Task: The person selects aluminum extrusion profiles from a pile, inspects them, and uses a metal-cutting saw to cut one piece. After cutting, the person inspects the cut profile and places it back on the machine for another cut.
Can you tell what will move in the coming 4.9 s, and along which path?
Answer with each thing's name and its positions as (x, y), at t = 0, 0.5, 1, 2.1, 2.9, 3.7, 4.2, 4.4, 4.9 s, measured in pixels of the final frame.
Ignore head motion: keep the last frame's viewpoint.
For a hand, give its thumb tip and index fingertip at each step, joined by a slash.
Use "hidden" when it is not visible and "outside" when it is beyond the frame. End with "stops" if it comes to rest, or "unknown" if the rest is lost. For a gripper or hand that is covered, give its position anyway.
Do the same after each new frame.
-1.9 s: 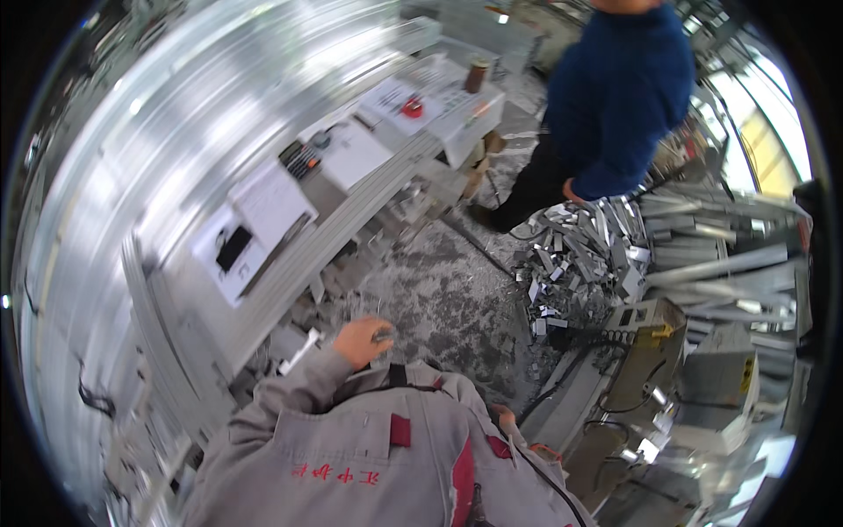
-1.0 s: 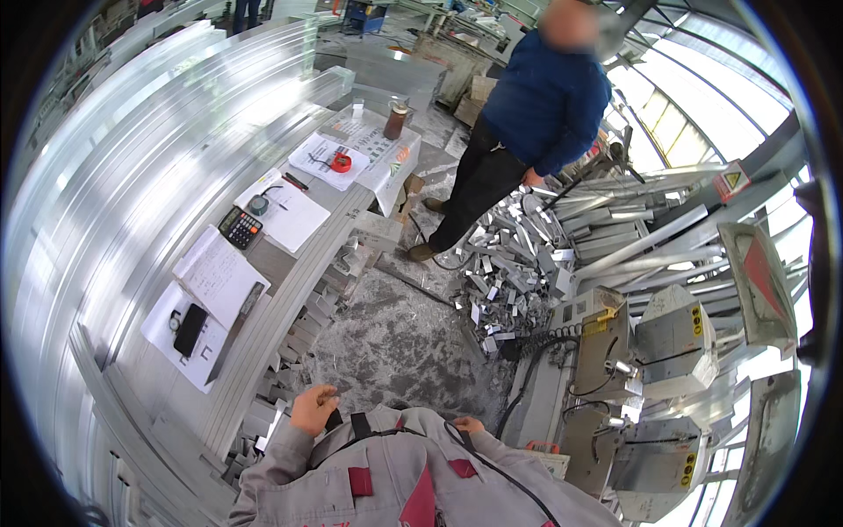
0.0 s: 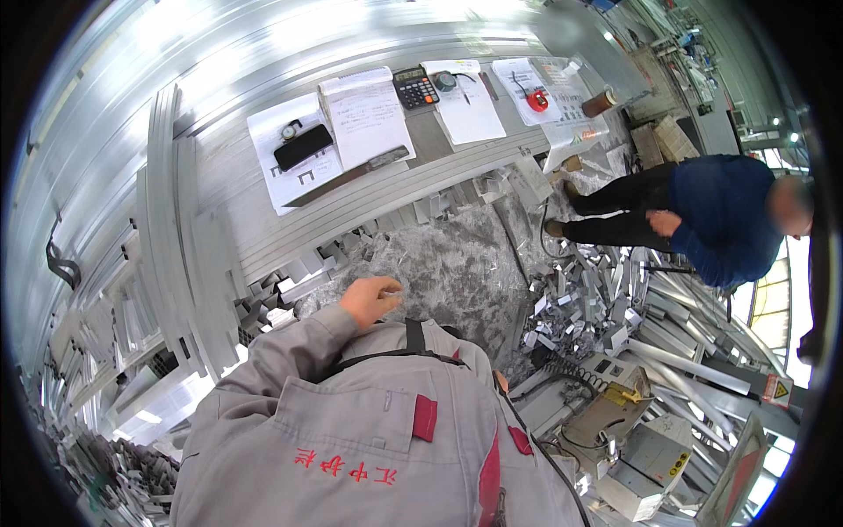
black smartphone: (303, 146) (303, 146) (303, 146) (303, 146) (295, 155) (317, 196) (343, 216) (342, 220) (323, 209)
left hand: (397, 301)/(398, 288) (394, 296)/(390, 285) (389, 335)/(379, 324) (293, 366)/(288, 355) (316, 400)/(307, 393) (289, 363)/(282, 353) (289, 356)/(283, 348) (289, 355)/(283, 347) (288, 366)/(281, 356)
right hand: (481, 372)/(484, 368) (497, 331)/(498, 322) (497, 284)/(493, 280) (407, 259)/(404, 251) (324, 159)/(305, 138) (320, 202)/(330, 209) (354, 234)/(365, 222) (354, 238)/(366, 226) (328, 220)/(341, 217)

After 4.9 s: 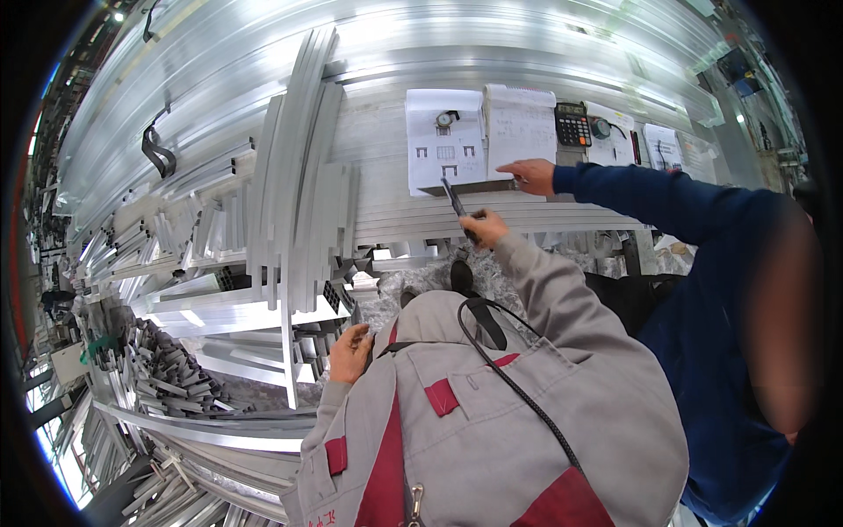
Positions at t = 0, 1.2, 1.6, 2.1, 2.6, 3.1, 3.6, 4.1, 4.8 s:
black smartphone: (458, 208) (447, 269) (372, 278) (343, 300) (348, 307) (444, 205) (442, 192) (455, 191) (453, 183)
left hand: (369, 338)/(365, 327) (354, 335)/(361, 336) (385, 315)/(378, 280) (379, 332)/(369, 293) (368, 346)/(361, 315) (358, 375)/(354, 365) (369, 380)/(365, 371) (370, 372)/(366, 364) (369, 368)/(367, 361)
right hand: (458, 220)/(469, 220) (452, 294)/(459, 283) (402, 317)/(400, 279) (378, 344)/(361, 286) (378, 338)/(361, 285) (456, 232)/(472, 203) (454, 216)/(469, 192) (463, 216)/(481, 190) (468, 207)/(479, 184)

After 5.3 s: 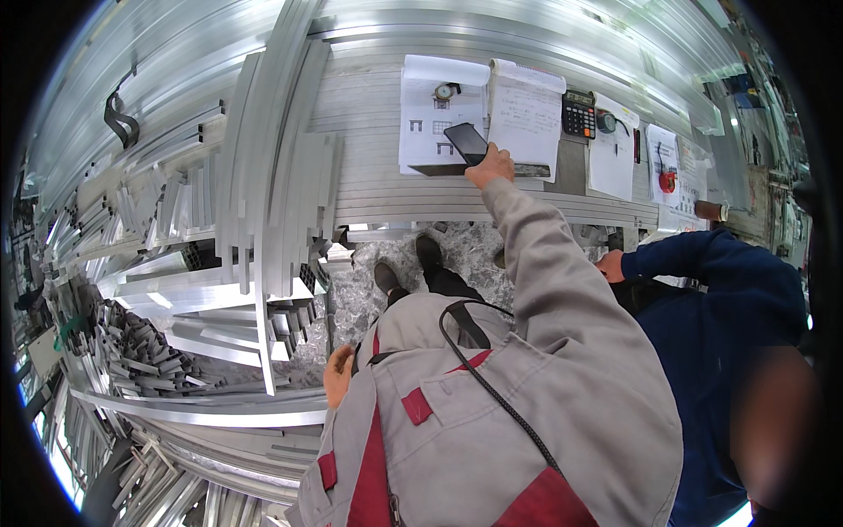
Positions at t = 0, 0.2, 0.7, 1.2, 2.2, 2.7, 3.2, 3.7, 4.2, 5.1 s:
black smartphone: (468, 144) (465, 148) (472, 150) (468, 145) (438, 203) (415, 124) (433, 119) (452, 111) (494, 160) (485, 112)
left hand: (350, 357)/(347, 347) (350, 357)/(347, 347) (350, 354)/(349, 346) (351, 355)/(349, 346) (352, 356)/(349, 348) (363, 371)/(361, 363) (364, 383)/(363, 376) (359, 380)/(359, 373) stops
right hand: (475, 171)/(490, 148) (473, 174)/(488, 151) (476, 177)/(495, 154) (473, 172)/(489, 148) (448, 229)/(460, 198) (425, 154)/(442, 123) (456, 144)/(454, 107) (462, 138)/(479, 109) (494, 186)/(516, 160) (491, 143)/(510, 117)

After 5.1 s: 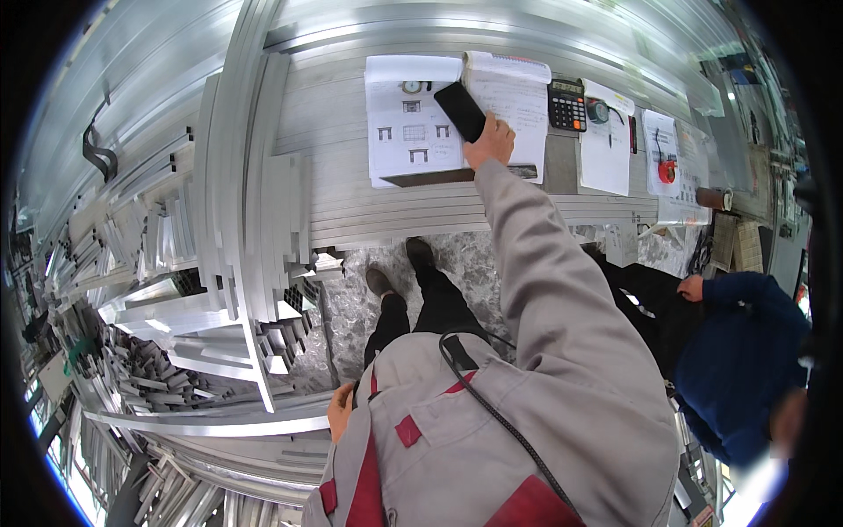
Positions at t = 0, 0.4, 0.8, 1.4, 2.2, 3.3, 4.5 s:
left hand: (350, 392)/(351, 385) (346, 348)/(346, 339) (329, 313)/(326, 301) (266, 295)/(256, 286) (297, 359)/(300, 366) (330, 465)/(329, 459) (253, 457)/(249, 448)
right hand: (471, 145)/(490, 115) (485, 277)/(494, 252) (517, 334)/(525, 326) (498, 333)/(505, 321) (477, 351)/(485, 336) (302, 482)/(289, 459) (234, 465)/(231, 455)

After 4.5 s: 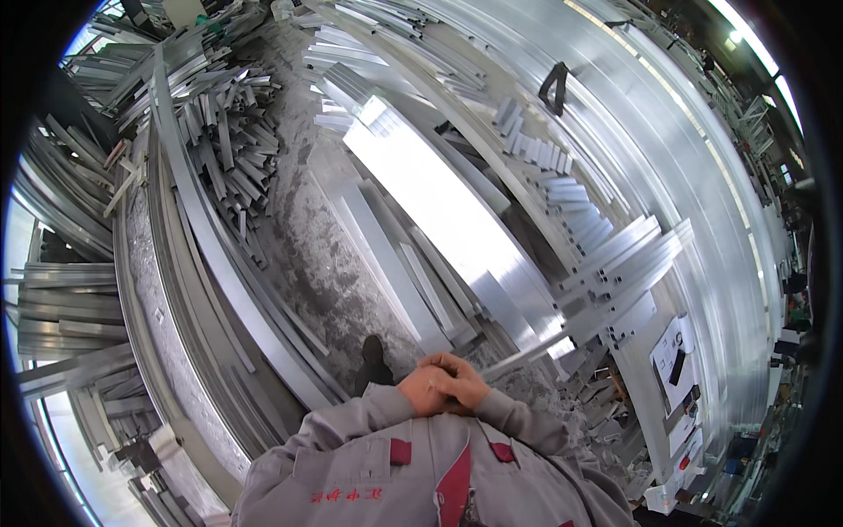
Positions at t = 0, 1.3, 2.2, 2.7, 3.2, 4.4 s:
aluminum tube: hidden hidden hidden hidden (356, 3) (388, 26)
left hand: (455, 404)/(461, 391) (232, 176)/(236, 166) (234, 76)/(239, 71) (265, 37)/(266, 36) (325, 13)/(333, 7) (364, 5)/outside
right hand: (430, 385)/(418, 367) (203, 152)/(207, 162) (218, 65)/(224, 69) (296, 49)/(305, 53) (295, 148)/(298, 154) (232, 114)/(231, 124)

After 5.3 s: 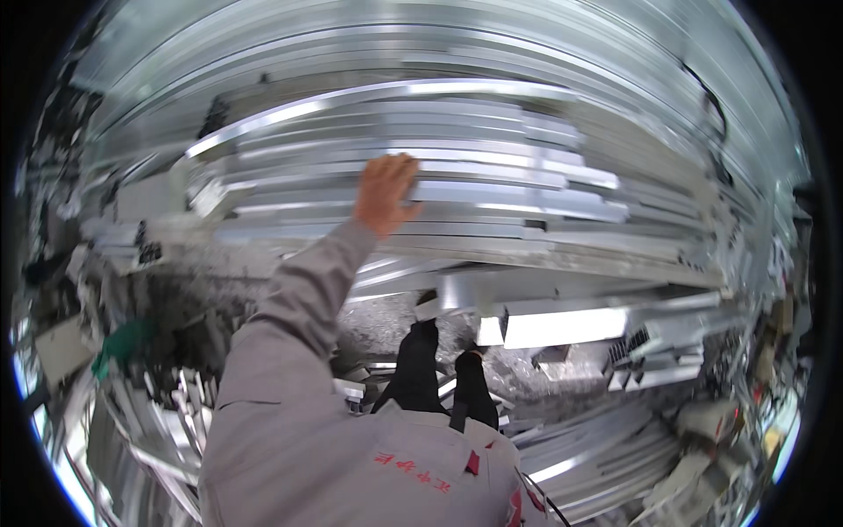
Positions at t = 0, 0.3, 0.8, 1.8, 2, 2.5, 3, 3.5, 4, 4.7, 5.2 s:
long aluminum tube: (375, 91) (375, 91) (373, 93) (391, 148) (396, 148) (434, 142) (434, 142) hidden hidden hidden hidden
pair of short aluminum tubes: hidden hidden hidden hidden hidden hidden (478, 58) (464, 95) (621, 340) (631, 425) (629, 454)
left hand: (418, 205)/(420, 164) (424, 221)/(424, 181) (370, 96)/(359, 82) (366, 177)/(363, 151) (382, 178)/(378, 146) (456, 68)/(446, 40) (476, 68)/(479, 45) (431, 107)/(430, 77) (431, 348)/(432, 322) (552, 429)/(566, 422) (542, 432)/(554, 424)
right hand: (505, 455)/(511, 454) (522, 441)/(528, 440) (521, 442)/(526, 441) (489, 463)/(493, 460) (481, 464)/(486, 462) (469, 475)/(470, 475) (443, 480)/(447, 480) (527, 415)/(536, 410) (641, 394)/(661, 359) (600, 482)/(625, 446) (632, 520)/(661, 477)

